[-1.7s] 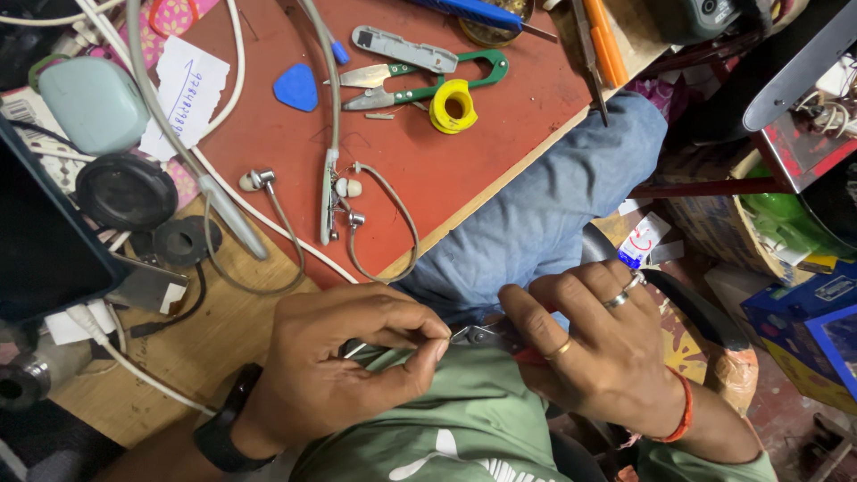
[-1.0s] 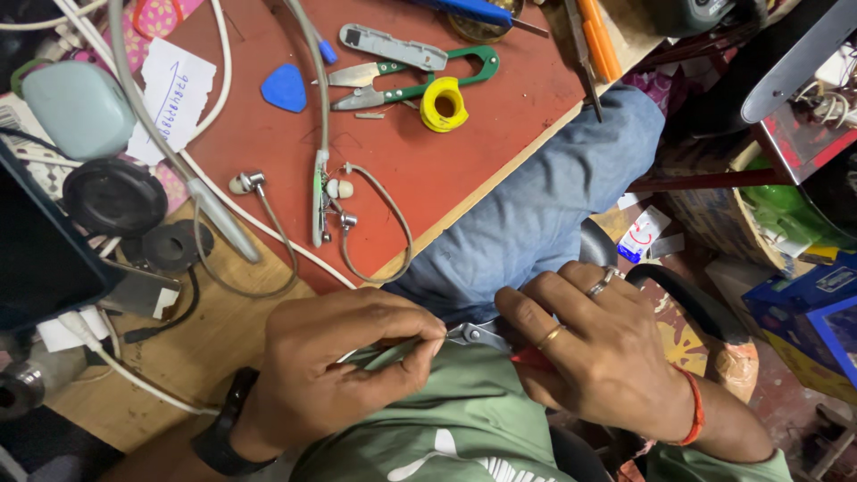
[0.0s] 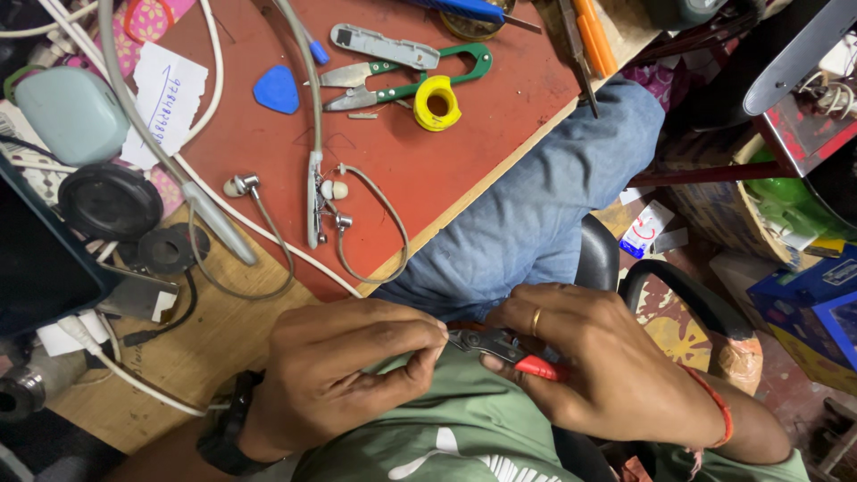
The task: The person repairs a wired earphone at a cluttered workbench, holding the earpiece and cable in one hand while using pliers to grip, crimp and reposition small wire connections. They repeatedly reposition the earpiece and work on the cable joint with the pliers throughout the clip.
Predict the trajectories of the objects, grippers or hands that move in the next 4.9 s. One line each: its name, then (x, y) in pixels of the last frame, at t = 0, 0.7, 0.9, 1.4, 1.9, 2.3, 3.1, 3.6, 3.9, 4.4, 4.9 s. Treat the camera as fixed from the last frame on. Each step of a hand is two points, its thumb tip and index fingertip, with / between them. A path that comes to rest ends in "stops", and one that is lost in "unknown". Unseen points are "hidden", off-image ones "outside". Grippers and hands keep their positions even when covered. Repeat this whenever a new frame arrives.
red-handled cutting pliers: (512, 355) (520, 345) (512, 346) (507, 353) (519, 340) (538, 365) (528, 344) (535, 325) (489, 320) (471, 299) (463, 282)
tiny metal connector piece: (449, 335) hidden hidden hidden hidden hidden hidden hidden hidden (418, 303) (410, 282)
left hand: (436, 344)/(433, 328) (425, 353)/(427, 330) (424, 355)/(433, 330) (430, 352)/(433, 331) (429, 361)/(442, 338) (442, 361)/(454, 344) (427, 347)/(430, 327) (432, 361)/(431, 342) (411, 331)/(422, 315) (393, 304)/(406, 295) (384, 286)/(397, 275)
right hand: (503, 369)/(491, 330) (464, 348)/(467, 330) (455, 348)/(458, 329) (456, 347)/(465, 327) (463, 350)/(473, 323) (464, 361)/(470, 333) (451, 341)/(465, 325) (458, 357)/(477, 328) (460, 287)/(473, 265) (499, 272)/(467, 247) (494, 252)/(467, 226)

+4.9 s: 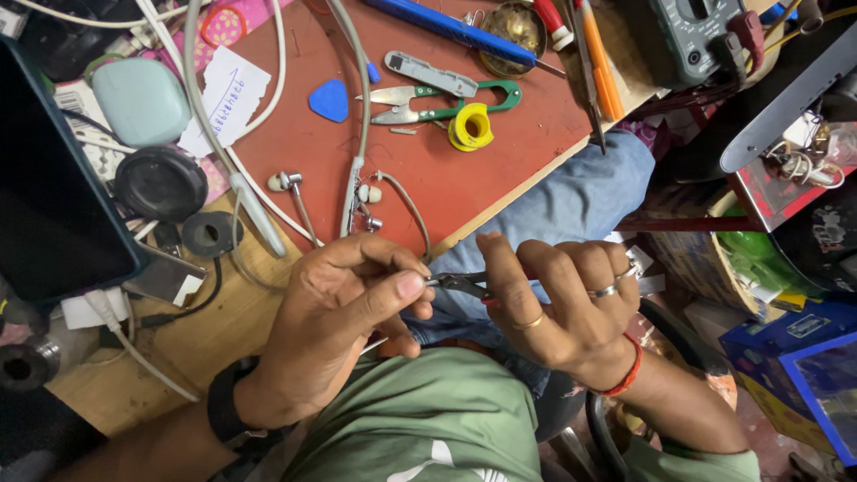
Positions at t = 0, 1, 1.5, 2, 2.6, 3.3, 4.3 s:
red-handled cutting pliers: (479, 285) (481, 291) (478, 302) (509, 328) (521, 350) (511, 361) (512, 348)
tiny metal connector piece: (431, 281) (434, 290) (440, 300) (459, 334) (464, 379) (461, 383) (469, 375)
left hand: (408, 282)/(418, 274) (412, 282)/(418, 289) (422, 294)/(417, 305) (442, 331)/(454, 321) (450, 389)/(453, 365) (447, 384)/(445, 369) (452, 376)/(456, 357)
right hand: (509, 261)/(489, 234) (535, 252)/(500, 241) (541, 260)/(507, 257) (519, 321)/(502, 277) (533, 349)/(502, 306) (506, 374)/(485, 324) (508, 325)/(493, 301)

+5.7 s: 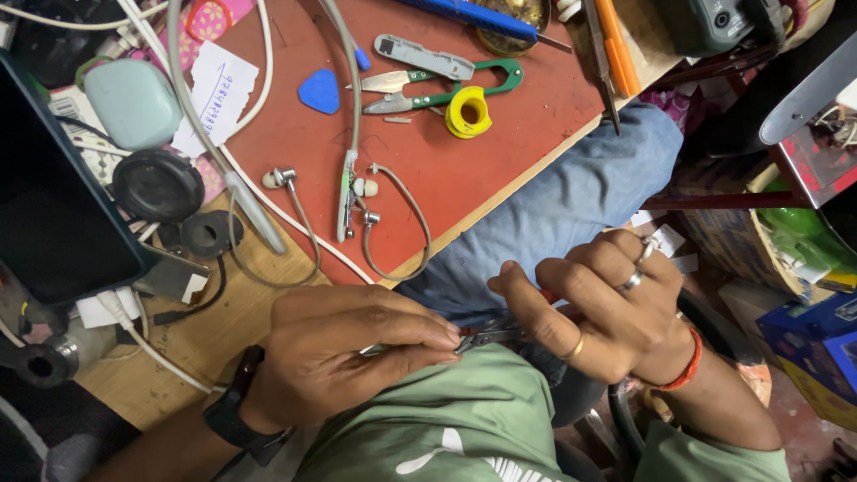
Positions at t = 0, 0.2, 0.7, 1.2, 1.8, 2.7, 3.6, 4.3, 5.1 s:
red-handled cutting pliers: (501, 332) (510, 333) (508, 329) (494, 324) (487, 316) (483, 309) (481, 315) (490, 311) (478, 260)
tiny metal connector piece: (459, 348) (465, 347) (461, 342) (453, 332) (446, 321) (449, 310) (440, 305) (455, 311) hidden
left hand: (445, 354)/(442, 331) (448, 355)/(446, 334) (442, 348)/(441, 332) (435, 344)/(429, 322) (426, 332)/(422, 306) (423, 320)/(424, 301) (424, 316)/(421, 294) (435, 326)/(428, 299) (442, 320)/(428, 255)
right hand: (508, 272)/(509, 270) (496, 305)/(499, 278) (490, 301)/(495, 272) (475, 286)/(485, 267) (469, 275)/(485, 263) (471, 263)/(492, 255) (479, 315)/(481, 277) (488, 306)/(484, 276) (496, 240)/(488, 220)

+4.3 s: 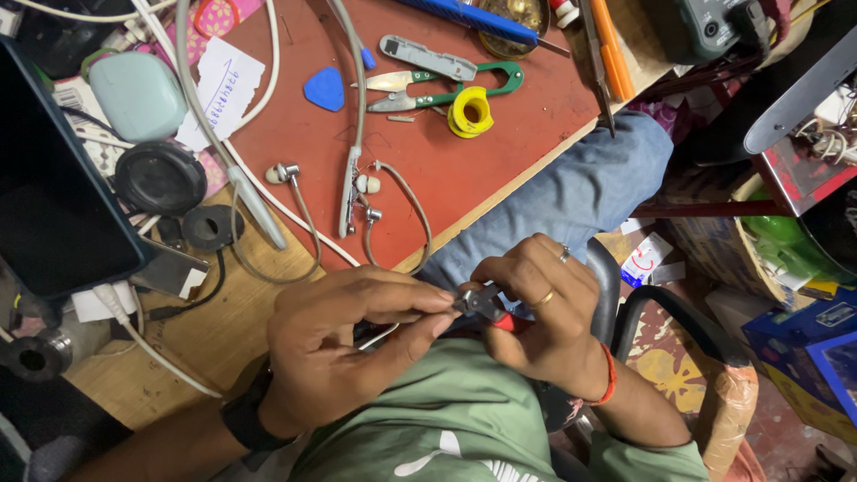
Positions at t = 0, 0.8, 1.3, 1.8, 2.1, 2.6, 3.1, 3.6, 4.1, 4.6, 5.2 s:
red-handled cutting pliers: (490, 308) (478, 258) (466, 233) (465, 274) (474, 246) (413, 223) (470, 248) (462, 250) stops
silver earbud with white tip on grey cable: (370, 198) (370, 198) (370, 198) (370, 198) (370, 198) (386, 210) (403, 222) (397, 228) stops
left hand: (436, 321)/(431, 293) (443, 315)/(431, 250) (441, 302)/(416, 226) (392, 290)/(389, 267) (306, 240)/(296, 219) (341, 235)/(336, 221) (378, 254)/(386, 232) (376, 251)/(371, 228) (378, 256)/(369, 238) stops
right hand: (487, 303)/(484, 273) (495, 239)/(488, 218) (475, 203)/(479, 184) (486, 262)/(460, 218) (439, 227)/(444, 208) (392, 234)/(399, 198) (414, 252)/(420, 222) (413, 251)/(416, 228) stops

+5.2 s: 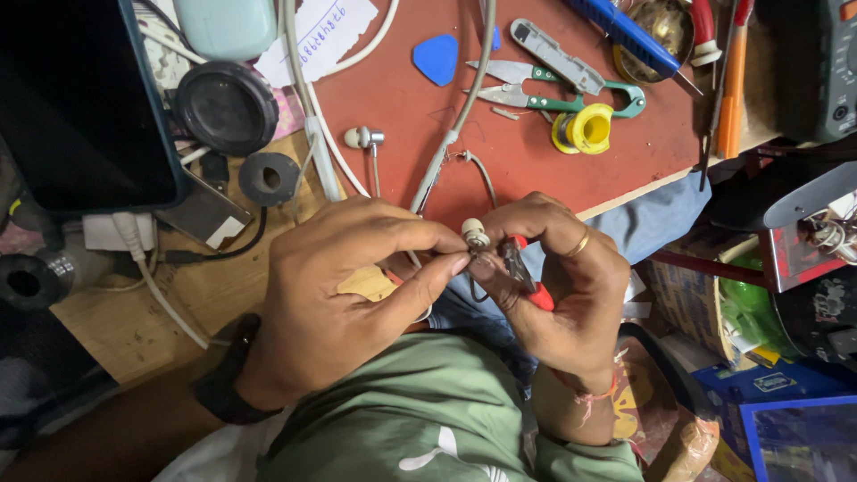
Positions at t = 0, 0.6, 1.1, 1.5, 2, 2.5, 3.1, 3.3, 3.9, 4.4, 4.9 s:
red-handled cutting pliers: (526, 270) (532, 272) (547, 280) (547, 271) (522, 271) (582, 277) (536, 261) (549, 271) (556, 277) (558, 281) (547, 258)
silver earbud with white tip on grey cable: (474, 237) (485, 245) (479, 234) (477, 238) (468, 238) (473, 246) (473, 259) (475, 259) (476, 253) (475, 228) (472, 235)
left hand: (452, 261)/(451, 240) (460, 268)/(459, 245) (459, 255)/(456, 232) (467, 266)/(466, 239) (462, 262)/(452, 236) (458, 272)/(452, 247) (466, 276)/(456, 247) (465, 275)/(459, 250) (471, 291)/(466, 250) (461, 269)/(463, 239) (457, 267)/(461, 240)
right hand: (474, 260)/(487, 231) (480, 265)/(496, 236) (486, 256)/(507, 211) (478, 250)/(498, 221) (484, 252)/(491, 221) (491, 248)/(528, 225) (479, 268)/(506, 206) (479, 266)/(511, 210) (486, 252)/(540, 220) (485, 258)/(532, 220) (482, 252)/(549, 192)

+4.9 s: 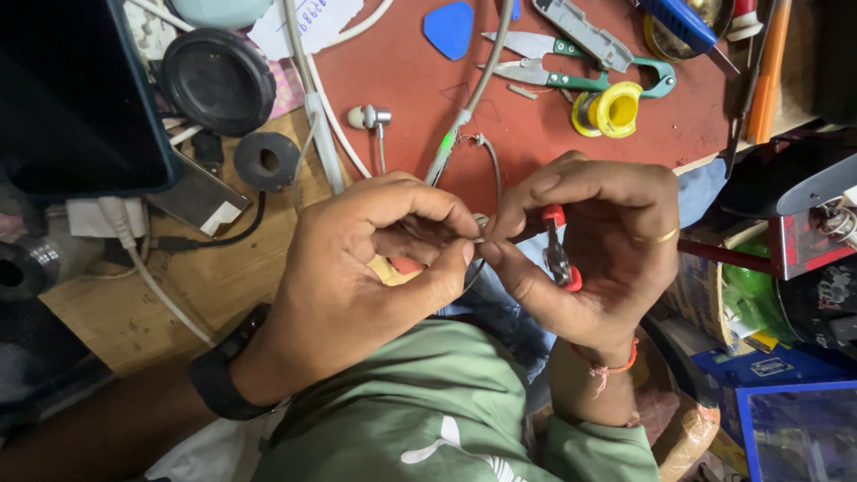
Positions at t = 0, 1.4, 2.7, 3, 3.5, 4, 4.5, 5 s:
red-handled cutting pliers: (560, 252) (566, 263) (565, 235) (565, 238) (564, 244) (558, 247) (555, 251) (550, 251)
silver earbud with white tip on grey cable: (481, 225) (485, 223) (508, 277) (505, 282) stops
left hand: (464, 259)/(469, 230) (472, 262)/(473, 235) (480, 288)/(488, 270) stops
right hand: (490, 243)/(565, 181) (505, 252)/(596, 190) (548, 241)/(533, 190) (545, 252)/(528, 188) (544, 267)/(523, 193) (539, 219)/(523, 198) (542, 255)/(525, 200) (537, 242)/(526, 196)

